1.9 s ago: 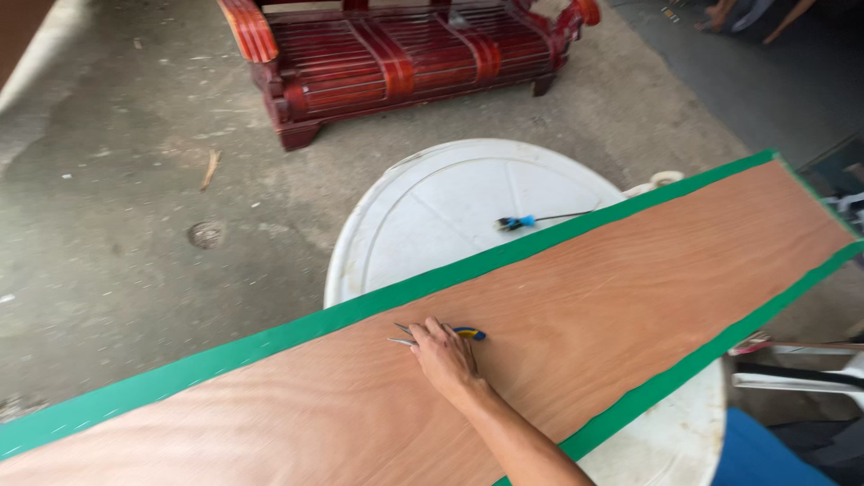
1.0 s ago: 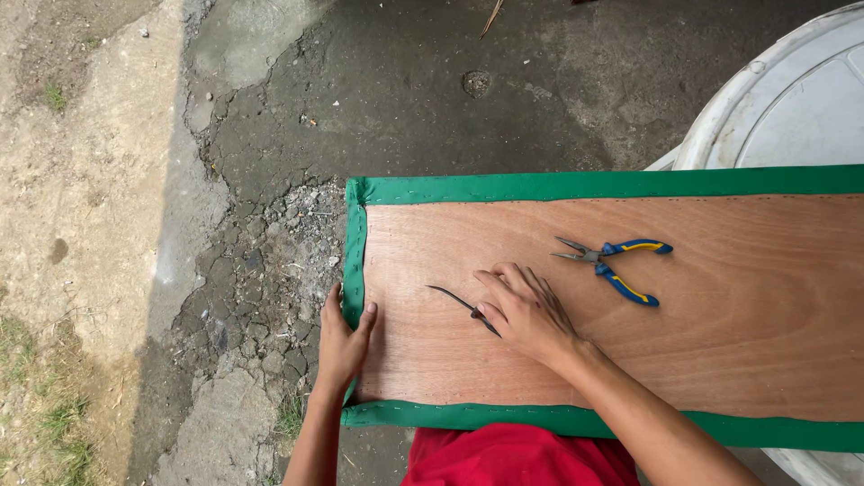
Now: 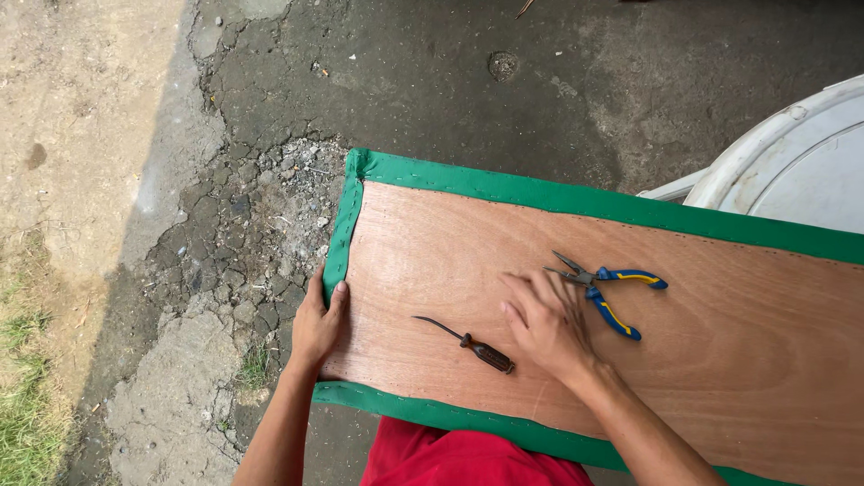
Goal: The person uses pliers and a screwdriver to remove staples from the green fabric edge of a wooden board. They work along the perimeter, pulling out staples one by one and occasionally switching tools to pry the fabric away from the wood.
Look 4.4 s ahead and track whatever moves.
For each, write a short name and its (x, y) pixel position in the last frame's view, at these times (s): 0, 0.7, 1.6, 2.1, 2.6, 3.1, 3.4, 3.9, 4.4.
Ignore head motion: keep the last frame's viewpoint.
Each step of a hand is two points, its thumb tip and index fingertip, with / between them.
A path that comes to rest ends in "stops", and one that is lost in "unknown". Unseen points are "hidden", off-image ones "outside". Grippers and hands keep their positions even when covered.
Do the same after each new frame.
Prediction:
blue and yellow needle-nose pliers: (603, 285) (523, 268) (406, 268) (407, 265) (406, 269) (412, 251) (408, 250) (401, 247) (398, 221)
wooden board with green fabric edge: (621, 331) (595, 325) (566, 340) (551, 341) (549, 339) (545, 339) (541, 337) (542, 335) (535, 336)
left hand: (341, 283)/(320, 262) (333, 241)/(338, 240) (382, 190)/(378, 179) (382, 198)/(386, 182) stops
right hand: (503, 307)/(506, 273) (504, 266)/(505, 257) (398, 276)/(391, 258) (399, 271)/(392, 254) (388, 272)/(390, 258) (400, 253)/(397, 247) (392, 246)/(391, 250) (386, 245)/(384, 236) (379, 215)/(379, 219)

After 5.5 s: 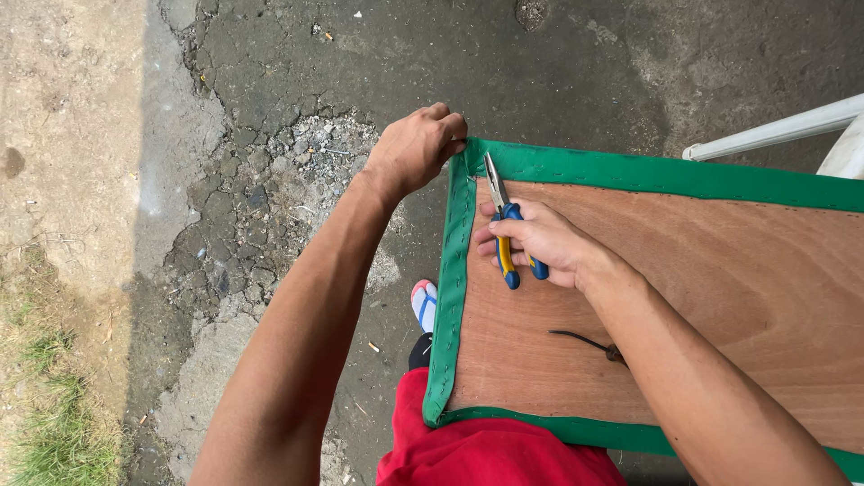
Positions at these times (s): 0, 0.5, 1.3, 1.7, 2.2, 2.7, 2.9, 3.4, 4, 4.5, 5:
blue and yellow needle-nose pliers: (509, 221) (506, 197) (496, 173) (498, 167) (529, 225) (515, 249) (511, 249) (502, 235) (475, 242) (477, 246) (508, 225)
wooden board with green fabric edge: (668, 311) (652, 308) (652, 308) (649, 305) (658, 309) (664, 311) (664, 309) (660, 311) (655, 310) (643, 306) (640, 315)
left hand: (458, 144)/(456, 138) (432, 132)/(432, 110) (444, 153)/(440, 117) (457, 165)/(427, 110) (462, 158)/(473, 149) (483, 146)/(488, 141) (485, 145)/(491, 137) (490, 144)/(490, 136) (489, 146)/(486, 141) stops
right hand: (493, 222)/(481, 211) (492, 203)/(498, 211) (507, 192)/(510, 169) (510, 195)/(510, 159) (513, 229)/(503, 212) (505, 253)/(487, 242) (502, 252)/(485, 243) (494, 230)/(472, 230) (454, 231)/(456, 236) (455, 244)/(458, 244) (495, 209)/(482, 231)

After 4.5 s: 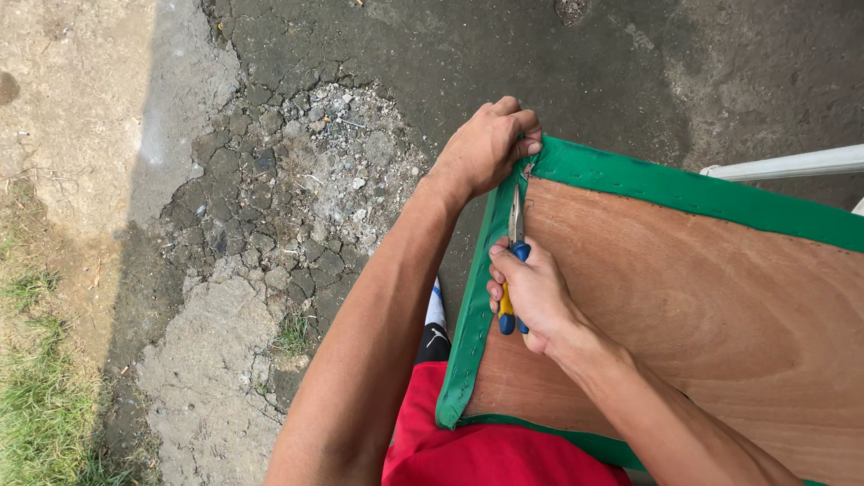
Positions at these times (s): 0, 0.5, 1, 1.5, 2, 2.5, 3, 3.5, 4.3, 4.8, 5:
blue and yellow needle-nose pliers: (516, 257) (554, 239) (583, 230) (565, 212) (570, 216) (566, 225) (558, 224) (551, 245) (552, 265) (543, 254) (560, 257)
wooden board with green fabric edge: (682, 331) (678, 339) (682, 338) (686, 314) (689, 316) (690, 309) (686, 314) (687, 323) (683, 322) stops
left hand: (536, 148)/(531, 141) (530, 148)/(525, 144) (526, 150)/(522, 146) (526, 138)/(523, 133) (523, 138)/(521, 135) (524, 138)/(519, 132) (523, 137)/(518, 132) stops
right hand: (492, 253)/(495, 253) (542, 220)/(525, 243) (572, 239)/(583, 229) (589, 222)/(572, 209) (548, 233)/(556, 230) (569, 238)/(566, 233) (574, 240)/(566, 206) (549, 250)/(551, 239) (547, 270)/(553, 263) (535, 263)/(548, 255) (543, 272)/(549, 261)

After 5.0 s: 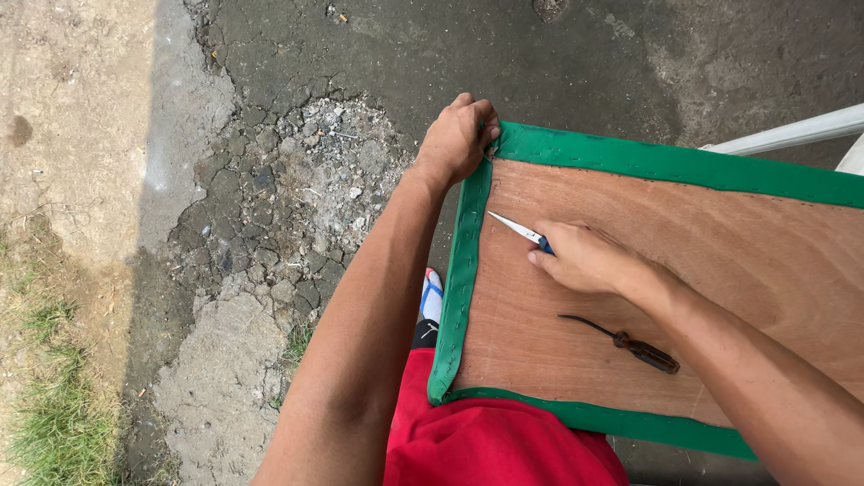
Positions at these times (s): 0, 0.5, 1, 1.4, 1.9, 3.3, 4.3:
blue and yellow needle-nose pliers: (544, 243) (535, 236) (530, 248) (534, 237) (540, 235) (537, 286) (528, 306)
right hand: (528, 258)/(534, 248) (521, 255)/(534, 252) (542, 256)/(532, 243) (526, 253)/(532, 233) (548, 252)/(538, 233) (537, 305)/(544, 305) (540, 318)/(531, 317)

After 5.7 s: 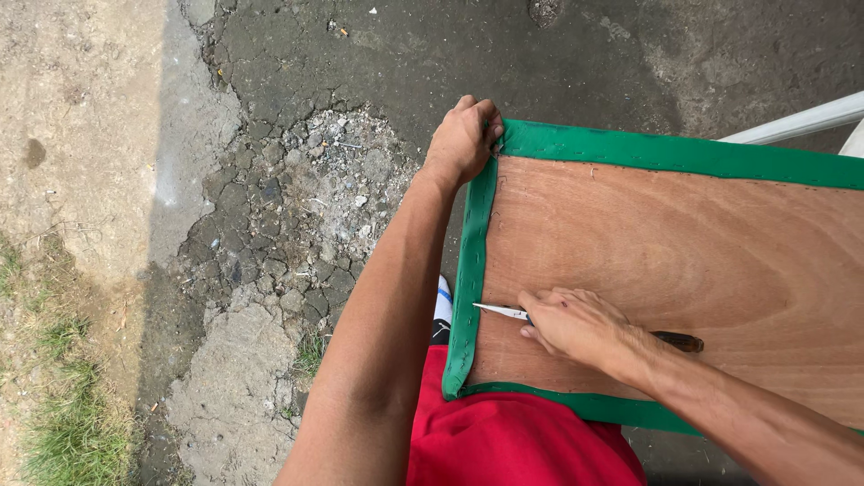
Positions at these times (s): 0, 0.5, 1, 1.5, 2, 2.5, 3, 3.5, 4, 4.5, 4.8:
blue and yellow needle-nose pliers: (532, 319) (516, 338) (522, 333) (529, 344) (530, 361) (534, 357) (536, 359) (530, 349) (538, 348) (552, 355) (559, 371)
wooden board with green fabric edge: (675, 283) (675, 279) (673, 279) (674, 277) (672, 275) (673, 273) (683, 268) (678, 260) (706, 261) (779, 318) (798, 340)
left hand: (496, 124)/(495, 125) (489, 123)/(488, 125) (488, 122)/(486, 124) (489, 122)/(487, 125) (493, 119)/(491, 118) (492, 116)/(490, 119) (494, 116)/(492, 112) (448, 212)/(443, 196) (482, 371)/(454, 355) (486, 355)/(474, 353) (489, 364)/(477, 364)
right hand: (524, 328)/(535, 312) (537, 340)/(521, 331) (533, 348)/(534, 341) (534, 361)/(548, 361) (534, 381)/(522, 359) (550, 378)/(532, 360) (529, 373)/(530, 349) (538, 374)/(521, 348) (536, 369)/(533, 349) (545, 371)/(544, 344) (551, 390)/(545, 369)

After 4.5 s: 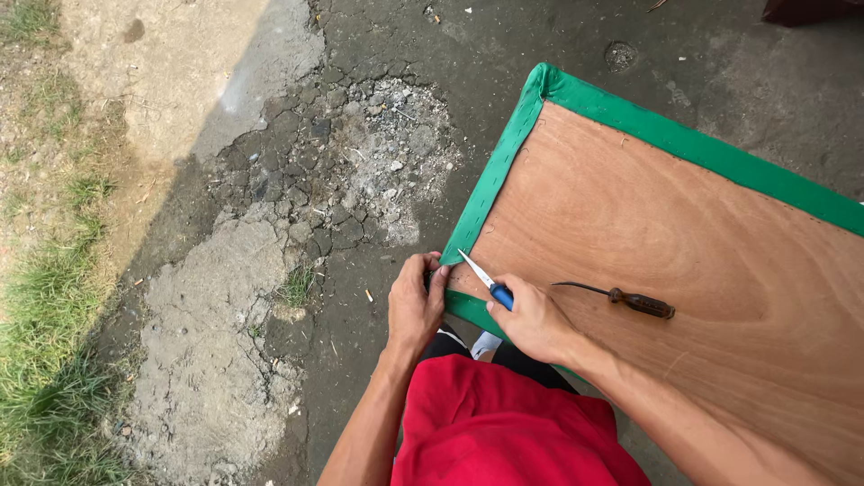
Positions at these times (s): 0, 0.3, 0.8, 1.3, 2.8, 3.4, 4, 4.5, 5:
blue and yellow needle-nose pliers: (501, 293) (503, 299) (511, 292) (516, 285) (515, 299) (516, 305) (488, 323) (486, 319) (487, 328)
wooden board with green fabric edge: (695, 290) (706, 312) (693, 289) (698, 276) (699, 276) (709, 270) (709, 274) (692, 275) (691, 264)
left hand: (445, 268)/(435, 265) (445, 276)/(435, 275) (455, 284)/(449, 277) (456, 276)/(444, 267) (440, 257)/(437, 262) (455, 262)/(448, 261) (449, 261)/(443, 261) stops
right hand: (491, 302)/(497, 286) (492, 313)/(491, 296) (505, 311)/(498, 301) (515, 309)/(497, 287) (509, 317)/(494, 304) (507, 301)/(494, 314) (472, 329)/(478, 328) (474, 318)/(456, 322) (472, 340)/(465, 317)

